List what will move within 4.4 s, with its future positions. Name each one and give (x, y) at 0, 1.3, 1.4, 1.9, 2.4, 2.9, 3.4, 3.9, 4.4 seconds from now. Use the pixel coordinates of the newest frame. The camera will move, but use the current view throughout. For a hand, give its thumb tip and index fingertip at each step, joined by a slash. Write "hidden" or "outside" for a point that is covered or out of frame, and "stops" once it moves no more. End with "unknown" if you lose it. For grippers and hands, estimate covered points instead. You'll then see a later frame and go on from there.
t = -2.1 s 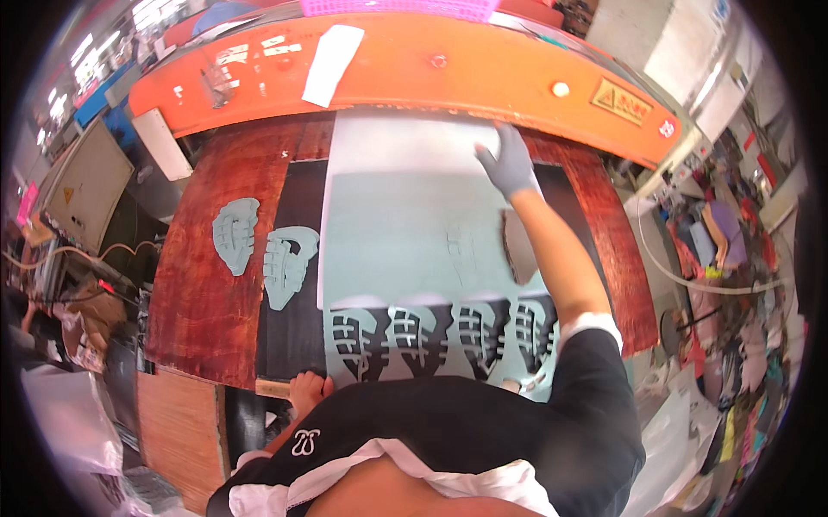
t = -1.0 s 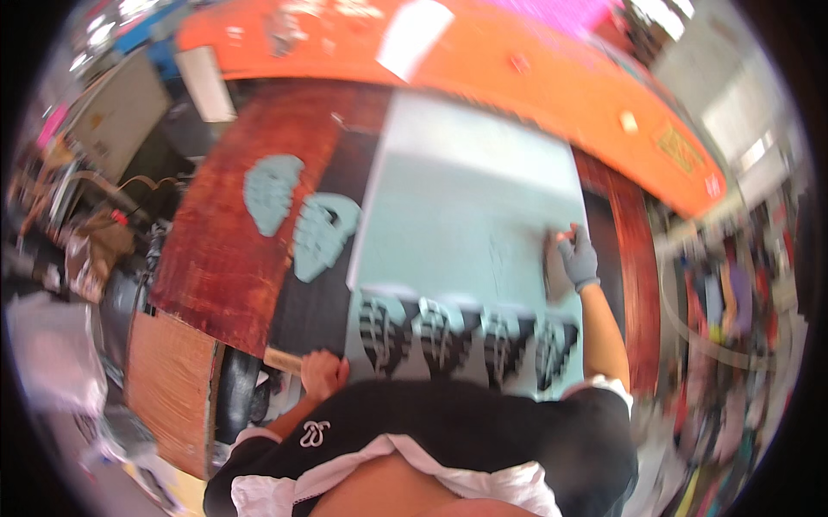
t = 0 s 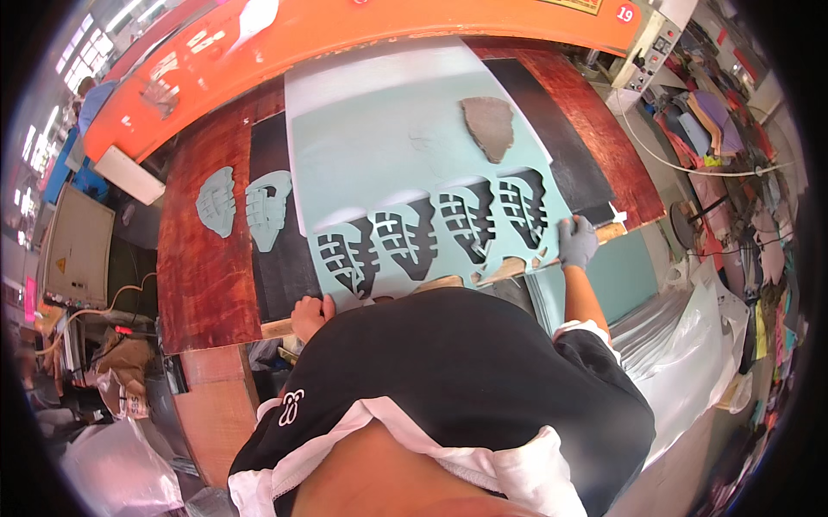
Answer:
grey shoe-shaped cutting die: (488, 127) (488, 127) (488, 127) (488, 127) (488, 127) (488, 127) (488, 127) (570, 364) (591, 359)
red wooden sliding press table with cutting mat: (401, 168) (423, 212) (430, 216) (430, 213) (424, 213) (426, 266) (452, 359) (467, 366) (467, 366)
left hand: (327, 299)/(321, 312) (312, 270)/(306, 285) (309, 267)/(304, 282) (299, 261)/(293, 277) (301, 259)/(294, 275) (327, 348)/(323, 359) (378, 459)/(374, 465) stops
right hand: (564, 221)/(574, 221) (606, 173)/(601, 165) (584, 200)/(584, 197) (580, 205)/(582, 207) (578, 203)/(579, 207) (603, 269)/(600, 272) (613, 371)/(610, 372) (552, 365)/(584, 336) (588, 351)/(602, 311)

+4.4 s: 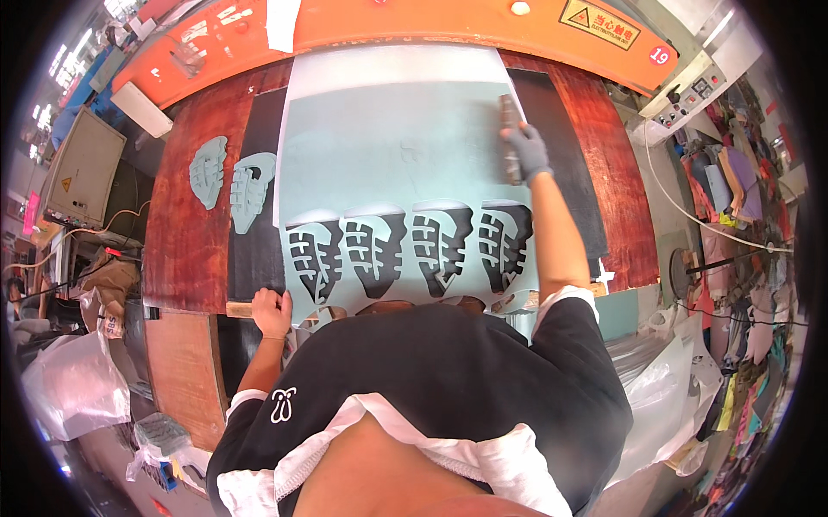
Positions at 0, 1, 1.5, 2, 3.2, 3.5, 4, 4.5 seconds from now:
grey shoe-shaped cutting die: (510, 140) (595, 210) (595, 210) (590, 213) (575, 158) (505, 130) (486, 143) (479, 133)
teal sheet with cut-outs: (404, 181) (407, 188) (412, 204) stops
left hand: (286, 294)/(278, 306) (270, 263)/(269, 269) (263, 284)/(258, 276) (441, 220)/(444, 192) (431, 207)/(426, 180) (435, 206)/(428, 179) (448, 206)/(435, 167) (453, 165)/(456, 123)
right hand: (505, 133)/(519, 123) (534, 227)/(548, 213) (537, 261)/(549, 248) (582, 201)/(608, 194) (589, 138)/(575, 143) (513, 104)/(510, 117) (531, 144)/(539, 132) (511, 150)/(517, 130)

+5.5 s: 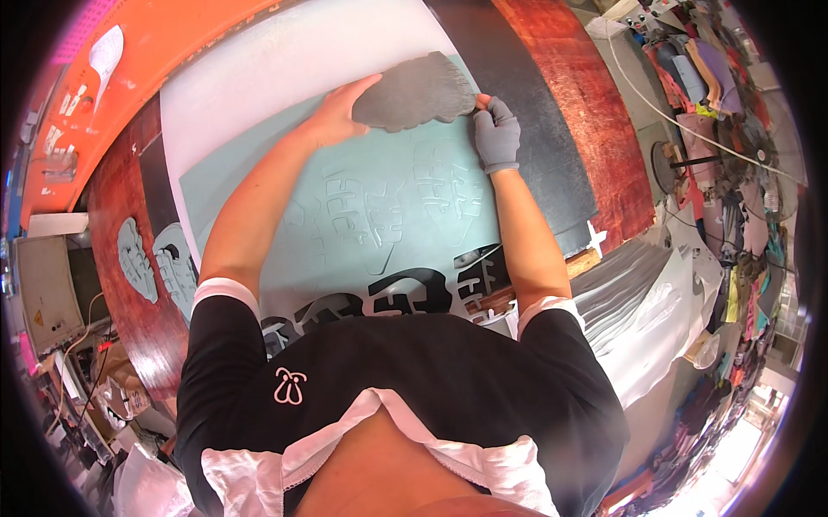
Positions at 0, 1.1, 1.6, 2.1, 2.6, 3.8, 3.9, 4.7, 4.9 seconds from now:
grey shoe-shaped cutting die: (417, 93) (416, 95) (401, 94) (380, 110) (588, 89) (572, 149) stops
teal sheet with cut-outs: (356, 213) (356, 213) (356, 213) (356, 213) (356, 213) (335, 215) (334, 216) (334, 221) (330, 226)
bunch of teal cut-out shoe pieces: hidden hidden hidden hidden hidden hidden (245, 288) (259, 167) (265, 58)
left hand: (364, 130)/(378, 77) (403, 71)/(396, 71) (379, 80)/(376, 66) (294, 215)/(274, 192) (289, 212)/(270, 190) (240, 290)/(254, 275) (240, 290)/(258, 273) (246, 298)/(260, 283) (247, 300)/(260, 285)
right hand: (481, 111)/(479, 98) (456, 127)/(471, 95) (432, 130)/(445, 79) (410, 119)/(376, 77) (581, 73)/(595, 53) (303, 307)/(272, 280) (284, 312)/(249, 285) (253, 138)/(259, 133) (264, 10)/(261, 20)

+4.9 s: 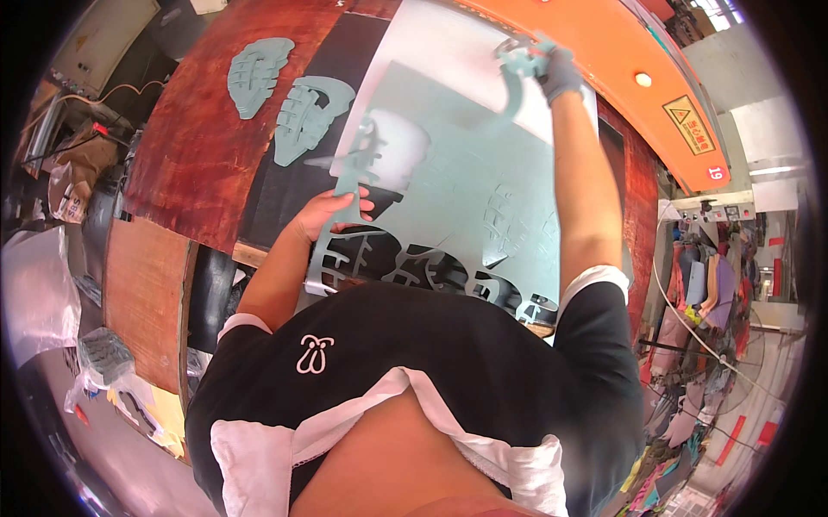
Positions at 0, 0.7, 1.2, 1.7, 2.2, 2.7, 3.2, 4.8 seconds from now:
teal sheet with cut-outs: (453, 200) (468, 209) (467, 207) (468, 206) (462, 199) (468, 213) (472, 220) (482, 230)
bunch of teal cut-out shoe pieces: (517, 67) (469, 172) (452, 186) (457, 184) (548, 100) (524, 204) (506, 214) (648, 187)
left hand: (354, 194)/(366, 194) (388, 221)/(391, 228) (417, 220)/(430, 223) (425, 215)/(448, 221) (414, 220)/(427, 233) (396, 228)/(406, 236) (458, 253)/(457, 262) (457, 232)/(464, 240)
right hand: (551, 48)/(538, 48) (460, 202)/(461, 190) (438, 238)/(442, 210) (458, 206)/(452, 199) (582, 87)/(576, 95) (519, 228)/(524, 212) (498, 240)/(500, 230) (634, 194)/(645, 187)

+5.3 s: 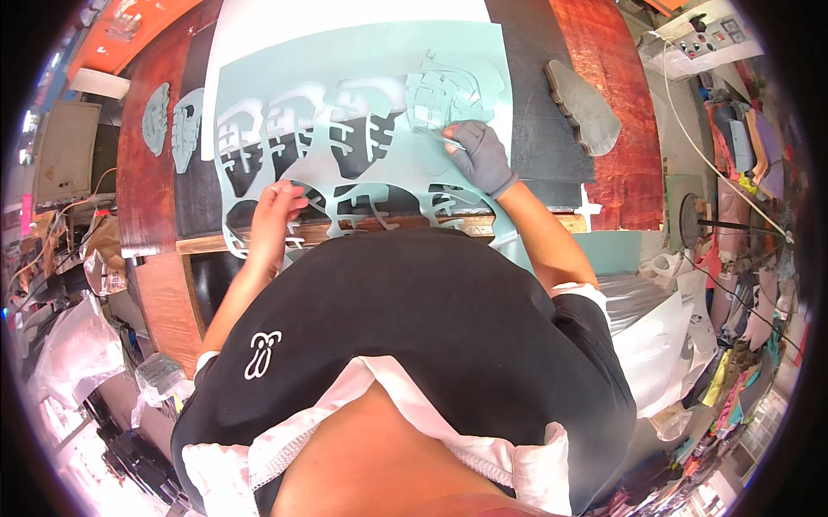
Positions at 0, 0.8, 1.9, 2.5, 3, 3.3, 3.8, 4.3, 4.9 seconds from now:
teal sheet with cut-outs: (369, 136) (381, 125) (379, 134) (315, 127) (315, 127) (337, 140) (383, 149) (452, 258) (317, 408)
bunch of teal cut-out shoe pieces: (444, 101) (462, 100) outside (291, 4) (203, 124) stops
left hand: (296, 186)/(299, 181) (432, 128)/(450, 130) (434, 155)/(421, 153) (287, 187)/(266, 168) (295, 186)/(274, 170) (267, 173)/(253, 159) (249, 101)/(255, 101) (219, 144)/(245, 126) (227, 411)/(255, 410)
right hand: (450, 145)/(450, 132) (466, 171)/(472, 129) outside outside (225, 170)/(212, 146) (384, 77)/(404, 55) (542, 124)/(546, 128) (548, 385)/(548, 362) (202, 477)/(216, 474)

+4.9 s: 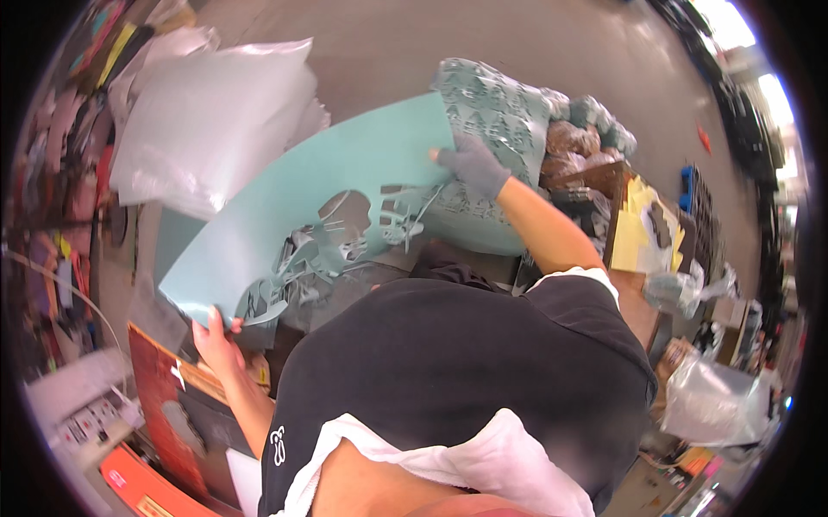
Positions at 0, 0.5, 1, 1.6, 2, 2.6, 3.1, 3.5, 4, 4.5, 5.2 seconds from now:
teal sheet with cut-outs: (323, 200) (430, 17) (462, 157) (462, 157) (462, 157) hidden hidden hidden hidden hidden hidden
red wooden sliding press table with cutting mat: (207, 433) (207, 433) (207, 433) (207, 433) (207, 433) (207, 433) (266, 454) (241, 451) (257, 464) hidden hidden
right hand: (430, 153)/(425, 149) outside (553, 265)/(563, 248) (491, 151)/(493, 155) (303, 221)/(305, 215) (182, 313)/(189, 309) (186, 361)/(194, 353) (202, 313)/(212, 305) (177, 199)/(184, 197) (190, 198)/(194, 191) (186, 194)/(192, 186)

